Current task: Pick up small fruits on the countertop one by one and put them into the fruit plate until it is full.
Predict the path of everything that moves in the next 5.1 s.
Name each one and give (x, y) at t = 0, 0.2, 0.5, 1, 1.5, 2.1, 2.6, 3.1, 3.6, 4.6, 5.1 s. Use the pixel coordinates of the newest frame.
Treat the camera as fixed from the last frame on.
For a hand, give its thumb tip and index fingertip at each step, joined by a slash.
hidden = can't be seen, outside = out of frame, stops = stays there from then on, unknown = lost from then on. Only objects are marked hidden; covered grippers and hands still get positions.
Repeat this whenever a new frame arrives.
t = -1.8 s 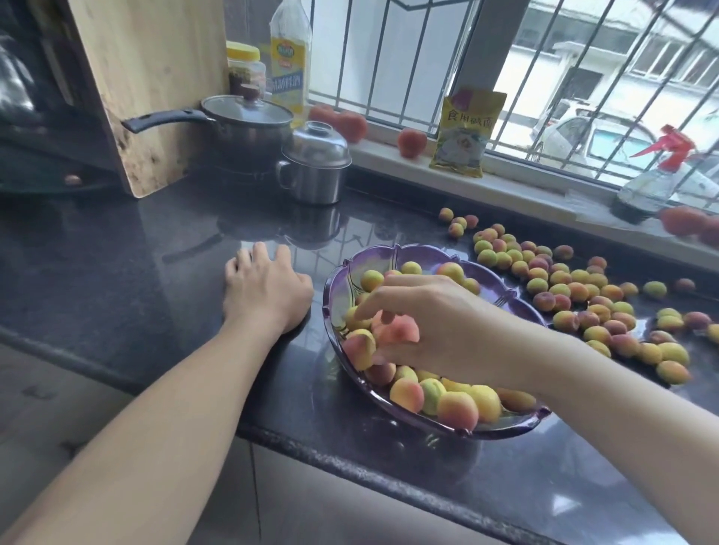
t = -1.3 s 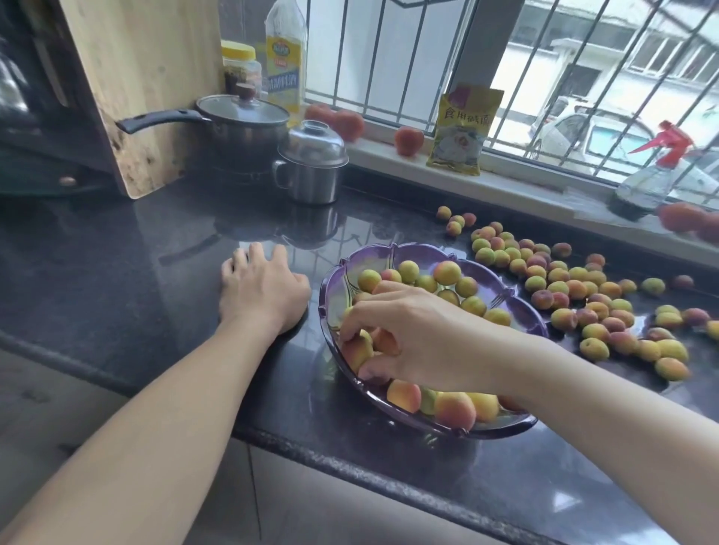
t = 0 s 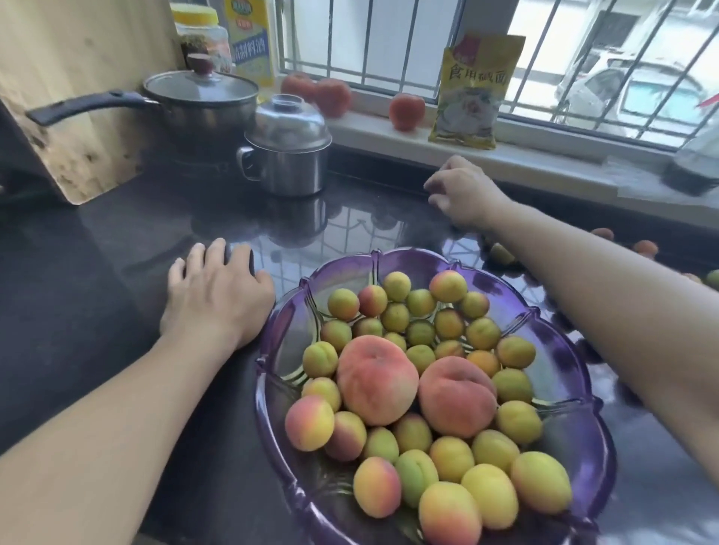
yellow apricot: hidden (448, 201) (402, 375) (332, 457) (336, 468) stops
dark red and green apricot: hidden hidden hidden hidden hidden hidden (463, 208) (448, 348) (507, 322) (546, 369) (544, 368)
left hand: (253, 271)/(243, 271) (250, 271)/(240, 267) (259, 275)/(249, 271) (254, 299)/(254, 297) (256, 301)/(253, 300) (260, 277)/(247, 269) stops
right hand: (434, 197)/(430, 189) (428, 184)/(424, 184) (380, 403)/(362, 364) (303, 449)/(341, 453) (380, 359)/(387, 380) (471, 234)/(448, 218) (458, 214)/(458, 198) (453, 352)/(435, 333) (496, 343)/(485, 302) (549, 373)/(530, 358) (591, 290)/(571, 279)

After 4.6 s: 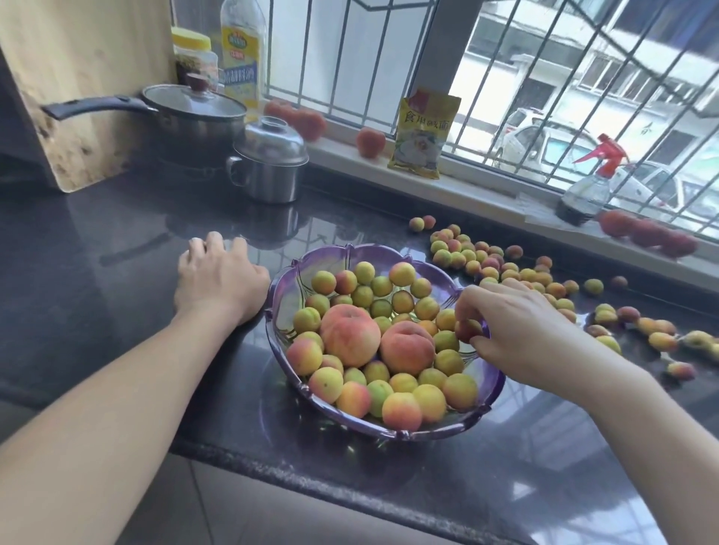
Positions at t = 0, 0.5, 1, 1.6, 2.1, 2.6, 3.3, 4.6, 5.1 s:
purple fruit plate: (384, 340) (384, 340) (384, 340) (384, 340) (384, 340) (384, 340) (384, 340) (397, 350) (404, 350)
dark red and green apricot: (469, 329) (390, 275) stops
yellow-green apricot: hidden hidden (441, 246) (426, 234) (309, 271) (304, 286) (355, 404) stops
large yellow-green apricot: hidden hidden hidden hidden hidden hidden (542, 345) (553, 322) (445, 407)
left hand: (249, 262)/(234, 257) (249, 264)/(232, 260) (251, 264)/(231, 260) (251, 265)/(231, 261) (247, 264)/(235, 257) (247, 264)/(235, 257) (245, 269)/(247, 277) (297, 298)/(321, 281) (303, 323)/(307, 283)
right hand: (470, 329)/(457, 318) (501, 281)/(489, 274) (437, 277)/(432, 253) (401, 240)/(403, 235) (302, 280)/(306, 259) (304, 289)/(301, 271) (544, 347)/(528, 337) (545, 323)/(546, 301) (445, 421)/(435, 390)

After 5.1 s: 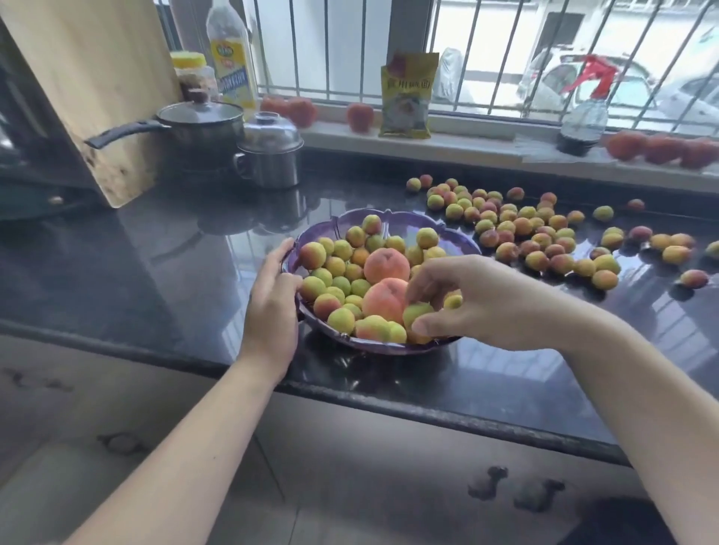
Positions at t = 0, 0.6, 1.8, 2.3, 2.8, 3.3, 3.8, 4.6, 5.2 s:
large yellow-green apricot: (418, 318) (394, 332) stops
green and orange apricot: hidden hidden hidden (509, 250) (460, 246) (425, 324) stops
right hand: (410, 322)/(402, 302) (401, 332)/(388, 321) (515, 242)/(508, 234) (503, 248)/(513, 239) (449, 254)/(448, 240) (412, 317)/(421, 307) (430, 285)/(437, 298) (534, 260)/(538, 253) (513, 250)/(519, 232)

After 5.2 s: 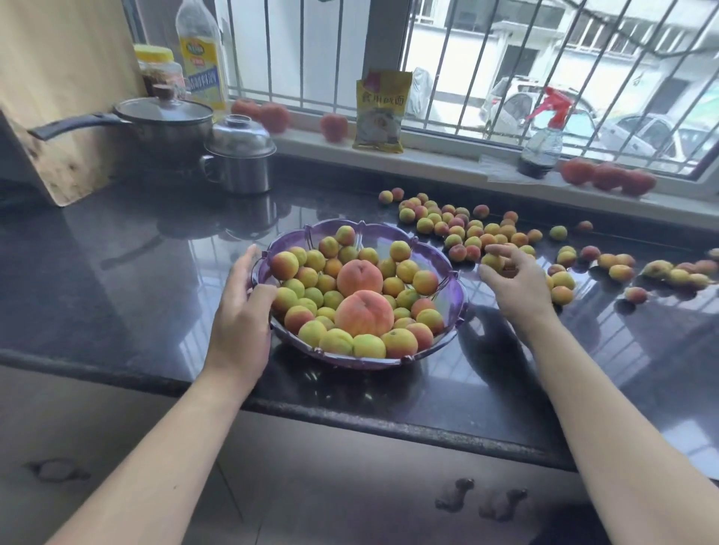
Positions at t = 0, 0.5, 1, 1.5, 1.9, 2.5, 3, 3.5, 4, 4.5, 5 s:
yellow-orange apricot: (493, 263) (439, 289) stops
small orange-red apricot: hidden hidden hidden hidden (455, 252) (463, 250) (412, 182) (373, 218) (365, 236) stops
left hand: (270, 280)/(263, 242) (271, 280)/(265, 243) (272, 278)/(265, 243) (266, 275)/(268, 247) (266, 272)/(298, 270) (247, 239)/(274, 243) (243, 234)/(276, 245) (243, 239)/(274, 246) (245, 238)/(278, 250) (245, 239)/(277, 261) (263, 218)/(282, 231)
right hand: (481, 265)/(486, 248) (426, 293)/(439, 287) (438, 287)/(437, 281) (491, 244)/(476, 240) (452, 252)/(452, 241) (455, 251)/(457, 245) (413, 179)/(405, 179) (362, 229)/(366, 224) (356, 224)/(366, 222) (396, 217)/(383, 214) (414, 206)/(394, 198)

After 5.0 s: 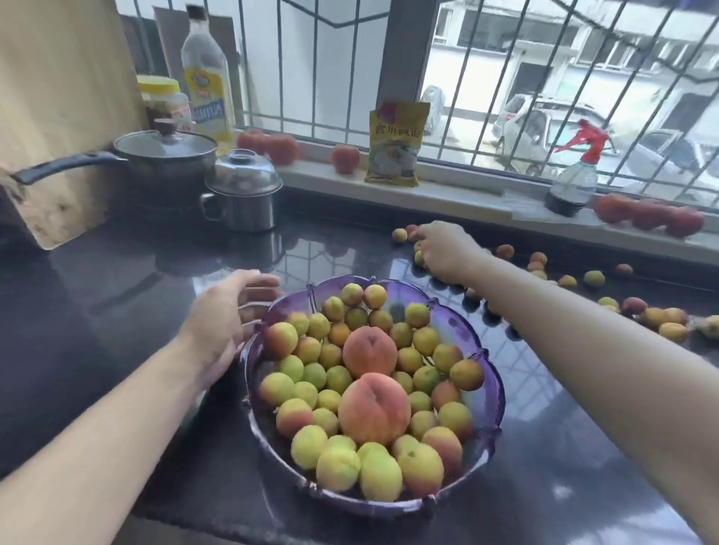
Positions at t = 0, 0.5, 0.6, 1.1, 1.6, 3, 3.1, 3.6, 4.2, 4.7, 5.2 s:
small yellow blushed apricot: (399, 235) (392, 234) (396, 237) (410, 236) (400, 298) (350, 262) stops
red and yellow apricot: (412, 231) (412, 231) (412, 231) (412, 231) (412, 231) (407, 231) (407, 229) (424, 229) (449, 321) (452, 327) (397, 258)
left hand: (260, 274)/(281, 288) (286, 270)/(295, 281) (292, 269)/(297, 281) (289, 269)/(297, 285) (285, 268)/(298, 275) (318, 303)/(354, 305) (317, 303)/(354, 304) (315, 304)/(351, 289) (256, 376)/(291, 316) (259, 354)/(288, 311) (263, 350)/(290, 313)
right hand: (432, 253)/(409, 242) (403, 239)/(397, 232) (408, 247)/(400, 237) (404, 243)/(398, 227) (385, 297)/(392, 284) (410, 240)/(402, 237) (408, 237)/(406, 237) (407, 229)/(408, 206) (440, 333)/(432, 303) (441, 326)/(435, 312) (513, 328)/(474, 332)

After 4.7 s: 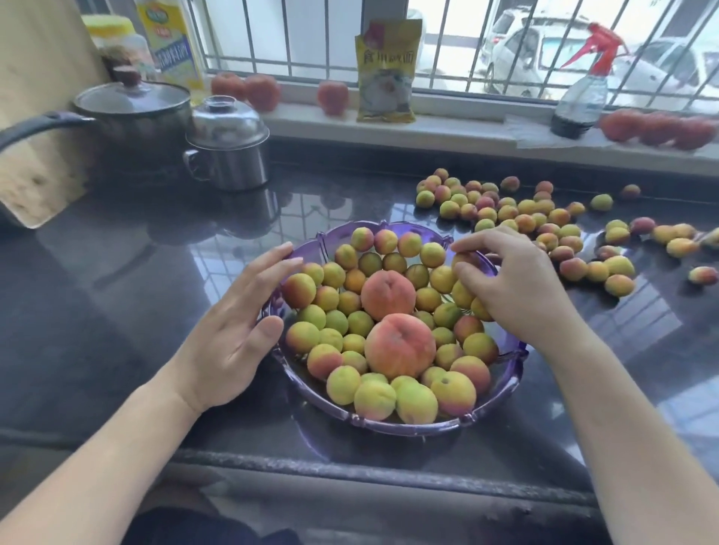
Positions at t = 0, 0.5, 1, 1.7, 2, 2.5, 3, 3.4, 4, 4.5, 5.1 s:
purple fruit plate: (398, 326) (398, 327) (394, 257) (398, 259) (404, 260) stops
red and yellow apricot: (465, 263) (401, 199) stops
orange-pink apricot: hidden hidden hidden (532, 219) (445, 217) (359, 300) stops
pink-red apricot: hidden hidden hidden hidden hidden hidden hidden (509, 232) (482, 204) (405, 314) (404, 316)
left hand: (283, 304)/(303, 261) (285, 300)/(305, 263) (313, 283)/(309, 246) (301, 289)/(297, 261) (304, 302)/(311, 286) (307, 296)/(311, 281) (313, 298)/(314, 277) (313, 298)/(313, 269) stops
right hand: (458, 261)/(451, 248) (534, 254)/(491, 263) (531, 193)/(509, 204) (526, 220)/(531, 207) (435, 231)/(426, 208) (357, 296)/(352, 286) (450, 200)/(440, 197) (512, 240)/(509, 233) (479, 207)/(467, 187) (405, 306)/(382, 304) (509, 196)/(495, 196)

